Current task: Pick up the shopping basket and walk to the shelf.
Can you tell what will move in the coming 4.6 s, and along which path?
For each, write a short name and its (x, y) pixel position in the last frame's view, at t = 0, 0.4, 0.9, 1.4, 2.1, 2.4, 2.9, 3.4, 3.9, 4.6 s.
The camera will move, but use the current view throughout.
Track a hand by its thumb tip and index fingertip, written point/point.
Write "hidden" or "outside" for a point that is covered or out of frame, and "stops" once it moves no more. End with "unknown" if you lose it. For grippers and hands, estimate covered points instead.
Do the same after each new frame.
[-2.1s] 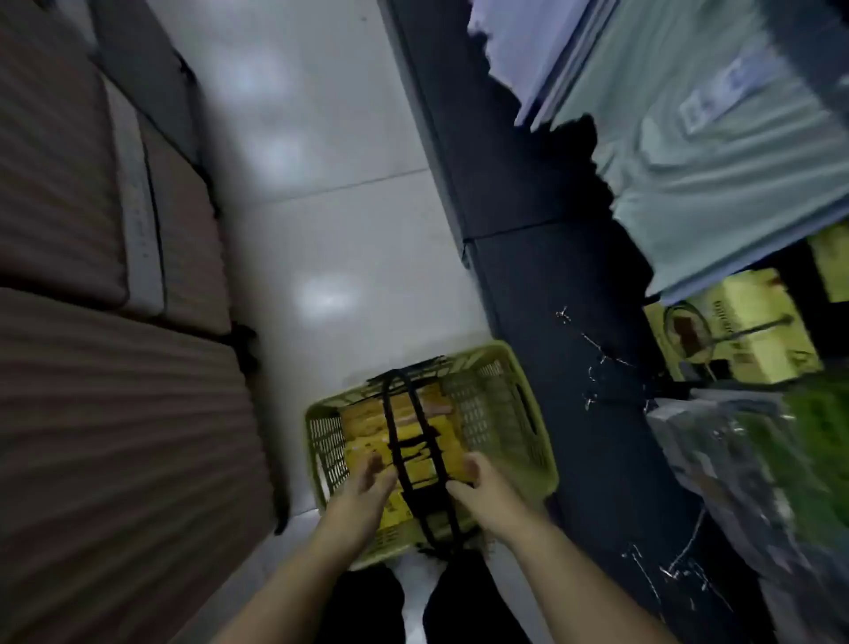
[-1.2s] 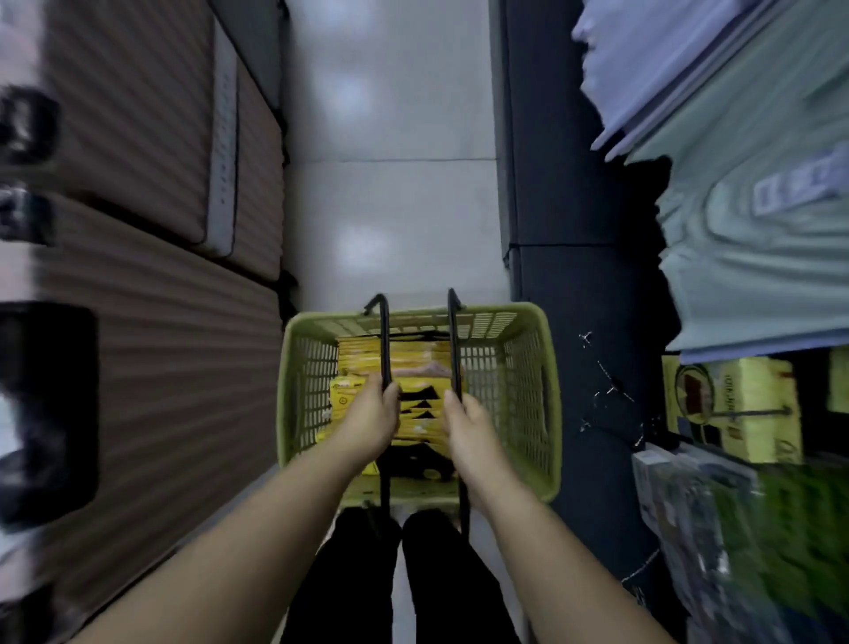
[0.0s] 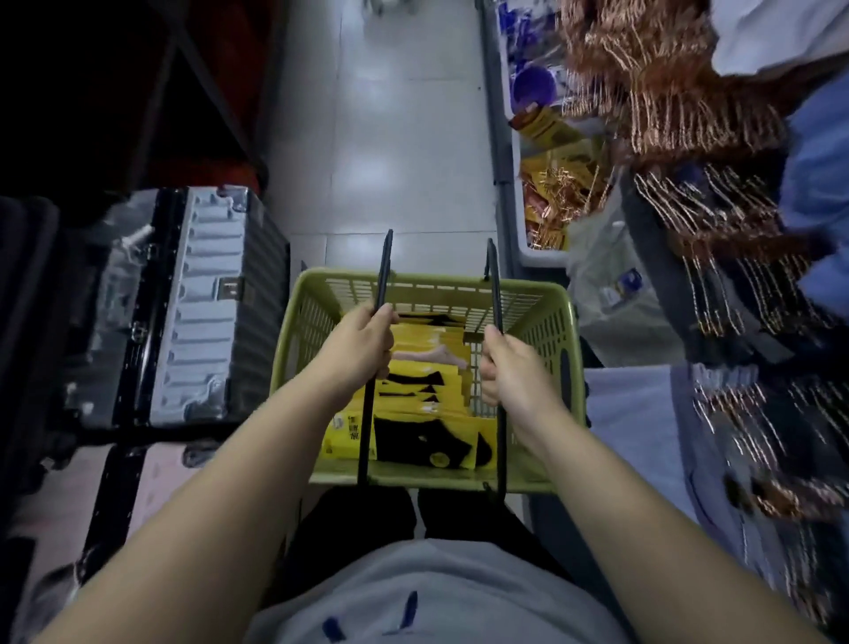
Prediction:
green shopping basket: (428, 381) (403, 121) outside outside outside outside outside outside outside outside
left hand: (386, 307)/(399, 322) (363, 83)/(369, 90) outside outside outside outside outside outside outside outside
right hand: (486, 326)/(479, 357) (448, 73)/(438, 89) outside outside outside outside outside outside outside outside

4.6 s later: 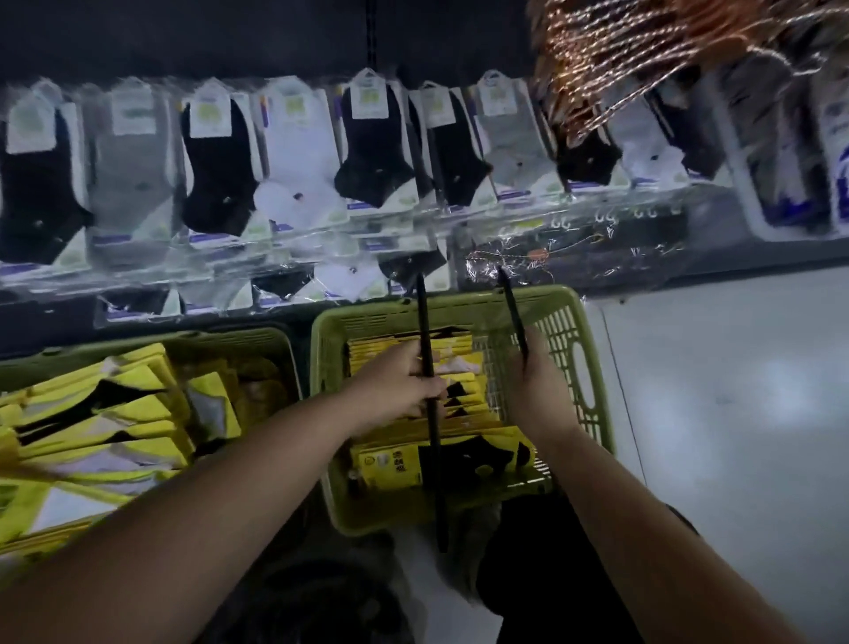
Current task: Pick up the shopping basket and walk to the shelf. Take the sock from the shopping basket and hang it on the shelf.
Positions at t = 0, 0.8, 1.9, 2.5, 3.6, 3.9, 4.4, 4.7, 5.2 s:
green shopping basket: (460, 409) (423, 460) (429, 468) stops
stack of yellow sock packs: hidden hidden (458, 401) (367, 410) (338, 334) (364, 359) (309, 370) (294, 377) (253, 343)
cream socks on yellow card: hidden hidden (375, 574) (375, 574) (427, 407) (337, 406) (294, 404) (283, 411) (119, 424)
left hand: (445, 381)/(448, 359) (315, 411)/(318, 381) (349, 416)/(361, 420) (356, 387)/(343, 362) (325, 316)/(328, 293) (329, 320)/(338, 311) (303, 347)/(292, 321) (286, 353)/(276, 324) (162, 297)/(193, 267)
right hand: (508, 342)/(507, 326) (556, 334)/(564, 303) (491, 416)/(476, 402) (403, 439)/(402, 388) (479, 355)/(461, 333) (374, 351)/(368, 330) (442, 461)/(428, 410) (443, 447)/(437, 425) (269, 310)/(266, 269)

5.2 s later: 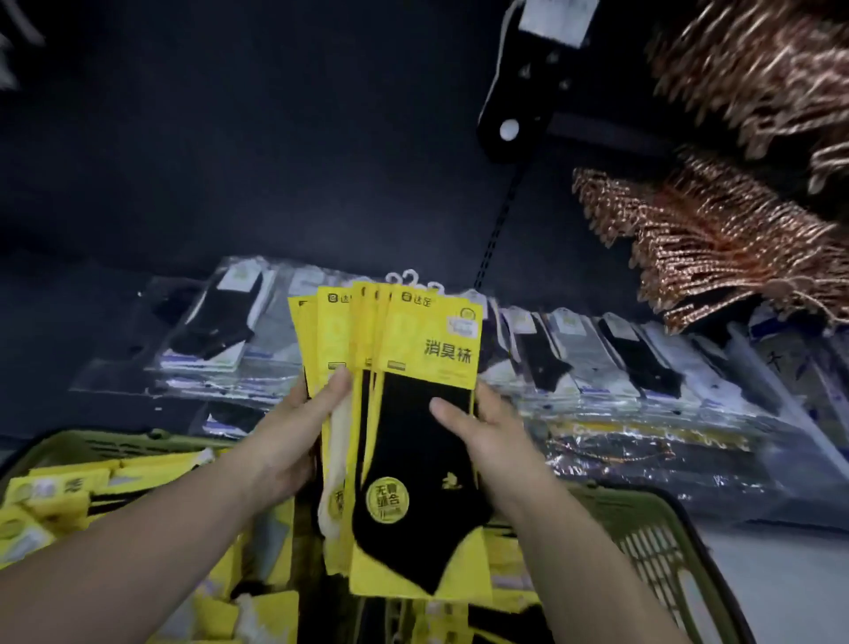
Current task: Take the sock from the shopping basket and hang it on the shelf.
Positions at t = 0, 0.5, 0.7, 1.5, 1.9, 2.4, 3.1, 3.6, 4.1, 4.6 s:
stack of yellow sock packs: (391, 438) (349, 332) (335, 293) (246, 246) (231, 225) (282, 245) (278, 245) (252, 227) (264, 242) (283, 248)
black socks on yellow card: (422, 445) (365, 328) (335, 281) (408, 154) (433, 100) outside outside outside hidden hidden
black socks on yellow card: hidden hidden hidden (268, 250) (240, 235) (289, 248) (297, 253) (423, 119) (424, 78) (410, 48)
black low-cut socks on yellow card: hidden hidden hidden hidden hidden hidden hidden (172, 212) (190, 220) (184, 223)
left hand: (346, 373)/(354, 369) (346, 282)/(333, 264) (329, 245)/(323, 243) (225, 191)/(200, 171) (214, 174)/(180, 140) (258, 185)/(250, 160) (264, 188)/(261, 162) (250, 178)/(222, 141) (252, 181)/(239, 155) (268, 176)/(264, 152)
right hand: (425, 404)/(430, 371) (372, 182)/(410, 176) (326, 148)/(338, 140) outside outside (300, 48)/(328, 49) (319, 46)/(307, 57) outside outside (240, 101)/(290, 61)

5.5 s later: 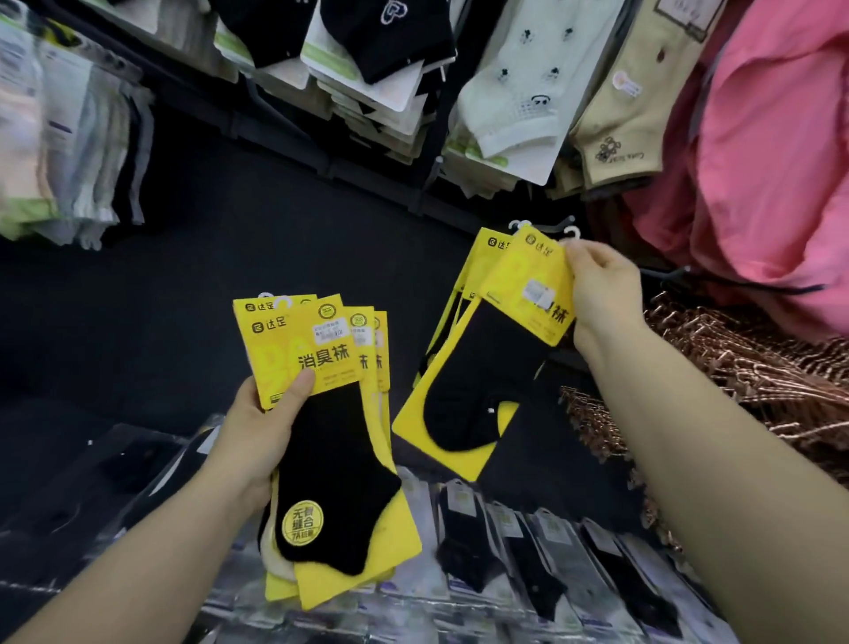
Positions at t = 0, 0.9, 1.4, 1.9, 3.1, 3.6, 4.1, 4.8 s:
stack of yellow sock packs: (325, 445) (342, 440) (326, 427) (322, 422) (340, 432) (334, 425) (329, 419) (322, 418)
black low-cut socks on yellow card: (488, 352) (478, 321) (478, 321) hidden hidden hidden hidden hidden
black socks on yellow card: (332, 449) (346, 446) (370, 421) (439, 386) (485, 319) (485, 319) hidden hidden
cream socks on yellow card: hidden hidden (285, 412) (305, 433) (325, 446) (336, 456) (453, 380) (461, 321)
left hand: (309, 367)/(298, 367) (335, 356)/(316, 350) (352, 396)/(315, 345) (340, 382)/(307, 344) (366, 392)/(335, 349) (363, 390)/(329, 350) (335, 369)/(316, 346) (331, 367)/(313, 346)
right hand: (568, 243)/(556, 244) (334, 383)/(374, 362) (379, 373)/(404, 332) (499, 270)/(498, 273) (370, 320)/(413, 305) (410, 312)/(407, 324) (531, 266)/(520, 262) (509, 283)/(517, 255)

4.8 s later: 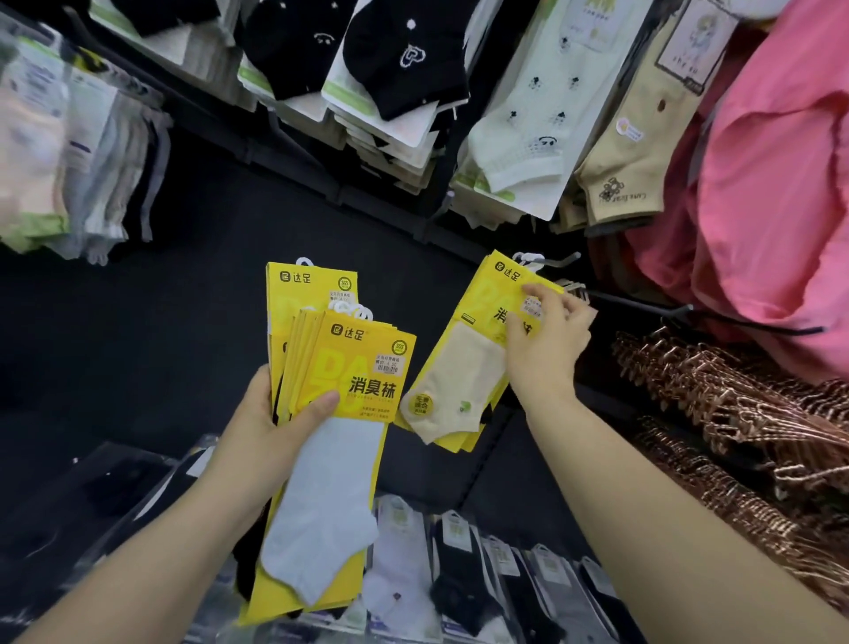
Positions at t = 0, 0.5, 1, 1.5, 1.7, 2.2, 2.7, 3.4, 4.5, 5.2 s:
stack of yellow sock packs: (322, 445) (355, 452) (357, 462) (323, 437) (328, 440) (338, 463) (347, 460) (338, 449) stops
white socks on yellow card: (332, 467) (368, 469) (382, 480) (505, 371) (487, 358) (494, 337) (494, 337) hidden hidden hidden
black socks on yellow card: hidden hidden hidden (329, 465) (335, 467) (349, 484) (439, 442) (478, 349) (499, 328) hidden
grey socks on yellow card: hidden hidden hidden hidden hidden hidden (355, 480) (352, 470) (396, 470) (482, 352)
lilac socks on yellow card: hidden hidden hidden hidden hidden hidden hidden hidden (351, 442) (353, 469)
left hand: (335, 392)/(316, 370) (366, 398)/(347, 373) (369, 398)/(353, 369) (333, 379)/(319, 361) (337, 382)/(323, 369) (356, 394)/(345, 374) (350, 393)/(342, 379) (342, 386)/(335, 377) (349, 390)/(344, 374) (348, 392)/(341, 380)
right hand: (514, 313)/(522, 286) (457, 303)/(443, 316) (424, 346)/(425, 332) (559, 273)/(554, 277) (532, 265)/(530, 263) (385, 351)/(411, 348) (485, 341)/(487, 321) (530, 298)/(557, 291) (467, 341)/(456, 343) (538, 260)/(532, 258)

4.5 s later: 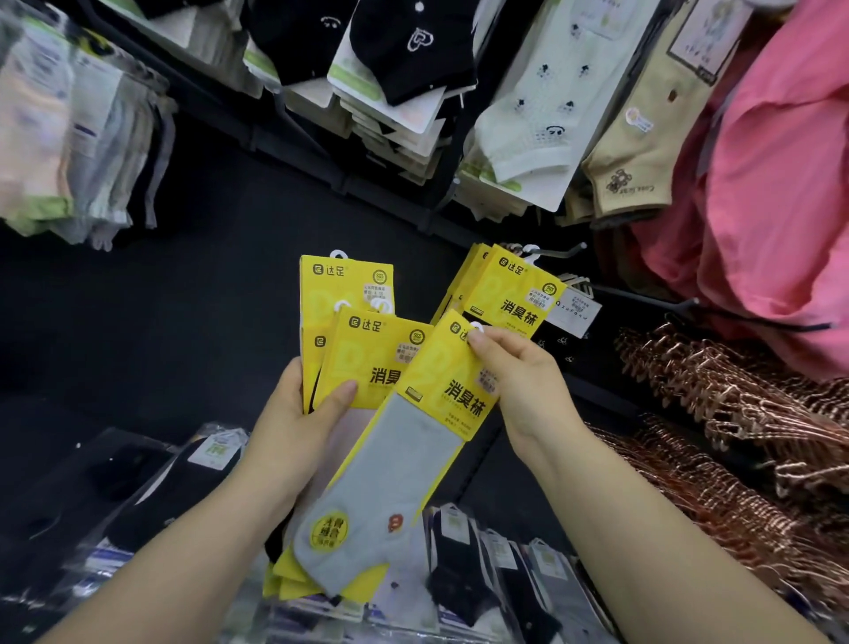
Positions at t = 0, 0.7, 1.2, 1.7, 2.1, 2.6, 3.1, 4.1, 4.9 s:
stack of yellow sock packs: (342, 432) (341, 432) (351, 441) (343, 442) (332, 437) (357, 451) (351, 439) (366, 434) (352, 403)
grey socks on yellow card: (395, 458) (484, 344) (492, 340) (492, 340) hidden hidden hidden hidden hidden
lilac socks on yellow card: (352, 425) (352, 451) (359, 461) (439, 437) (486, 356) (476, 334) (476, 334) hidden hidden
black socks on yellow card: hidden hidden hidden (344, 473) (337, 469) (361, 480) (483, 404) (500, 334) hidden
black low-cut socks on yellow card: hidden hidden hidden hidden hidden hidden (350, 478) (363, 494) (472, 357)
left hand: (350, 378)/(345, 362) (349, 381)/(343, 369) (365, 385)/(358, 369) (353, 380)/(363, 367) (339, 374)/(345, 365) (362, 381)/(369, 370) (341, 377)/(359, 369) (372, 385)/(380, 375) (326, 377)/(349, 383)
right hand: (469, 331)/(458, 333) (543, 252)/(536, 250) (413, 334)/(431, 325) (499, 327)/(504, 321) (537, 260)/(533, 262) (418, 335)/(435, 343) (555, 301)/(559, 306) (403, 354)/(438, 346) (533, 265)/(527, 264)

